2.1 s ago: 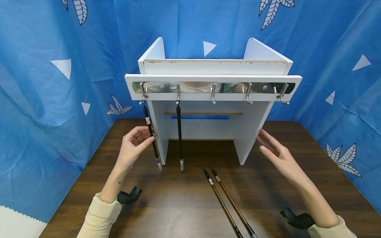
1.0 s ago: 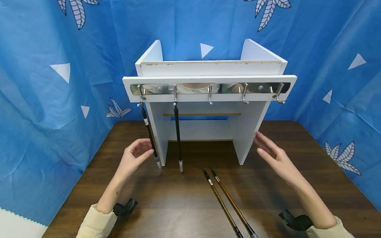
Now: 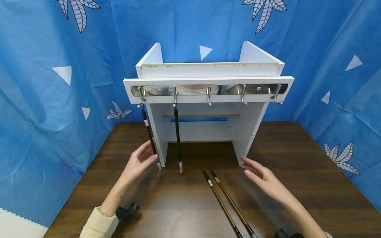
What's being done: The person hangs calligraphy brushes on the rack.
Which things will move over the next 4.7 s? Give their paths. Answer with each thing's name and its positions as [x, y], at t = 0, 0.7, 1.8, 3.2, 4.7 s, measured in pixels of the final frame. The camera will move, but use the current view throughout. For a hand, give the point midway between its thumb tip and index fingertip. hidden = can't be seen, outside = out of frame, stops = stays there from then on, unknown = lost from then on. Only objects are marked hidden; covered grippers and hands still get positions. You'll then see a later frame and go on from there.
reddish-brown calligraphy brush: [233, 205] [233, 205] [234, 204] [235, 204] [237, 197]
right hand: [244, 166] [227, 189] [224, 191] [223, 187] [224, 178]

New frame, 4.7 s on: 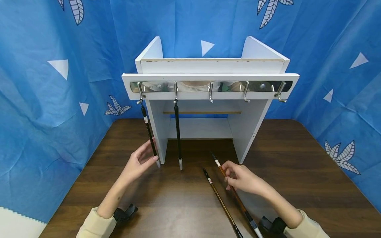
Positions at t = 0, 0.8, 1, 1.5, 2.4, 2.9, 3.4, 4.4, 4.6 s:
reddish-brown calligraphy brush: [237, 196] [236, 193] [236, 191] [238, 189] [239, 185] [240, 183] [240, 179] [241, 172] [241, 170]
right hand: [224, 176] [224, 174] [225, 174] [226, 172] [228, 168] [231, 164] [234, 161] [237, 155] [238, 152]

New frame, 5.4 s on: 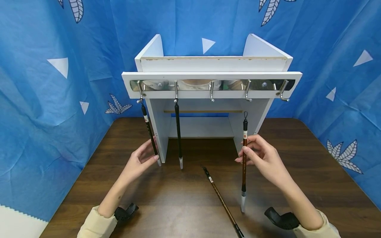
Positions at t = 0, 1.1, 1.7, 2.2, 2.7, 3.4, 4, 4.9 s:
reddish-brown calligraphy brush: [244, 165] [246, 155] [245, 152] [245, 151] [244, 151] stops
right hand: [243, 148] [246, 140] [245, 137] [245, 136] [243, 136] stops

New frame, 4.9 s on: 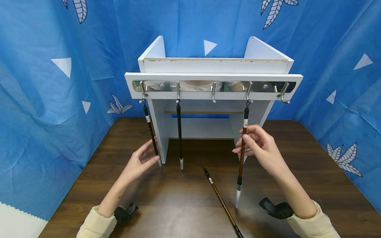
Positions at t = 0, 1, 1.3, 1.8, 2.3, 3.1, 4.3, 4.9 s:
reddish-brown calligraphy brush: [242, 154] [239, 150] [237, 150] [236, 147] [235, 145] [236, 143] stops
right hand: [243, 136] [240, 135] [240, 135] [239, 134] [238, 134] [237, 138] [241, 154] [230, 169]

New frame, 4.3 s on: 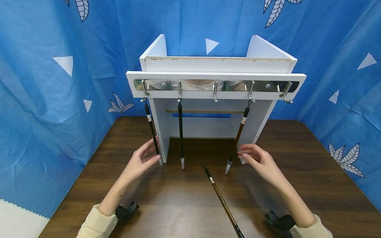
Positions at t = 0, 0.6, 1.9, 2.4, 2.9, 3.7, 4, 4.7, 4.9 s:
right hand: [242, 153] [231, 169] [217, 185] [215, 191] [214, 192] [215, 190] [213, 188] [213, 184] [213, 183]

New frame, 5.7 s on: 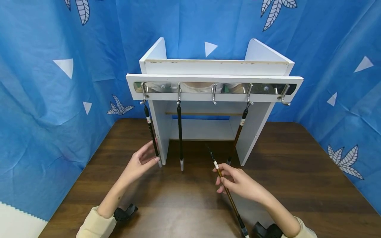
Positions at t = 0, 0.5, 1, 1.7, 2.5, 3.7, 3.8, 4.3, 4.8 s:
golden-brown calligraphy brush: [229, 195] [231, 191] [235, 186] [243, 179] [249, 174] [267, 160] [268, 160] [272, 160] [272, 158]
right hand: [217, 177] [220, 173] [224, 169] [236, 161] [244, 158] [268, 145] [270, 145] [275, 144] [275, 141]

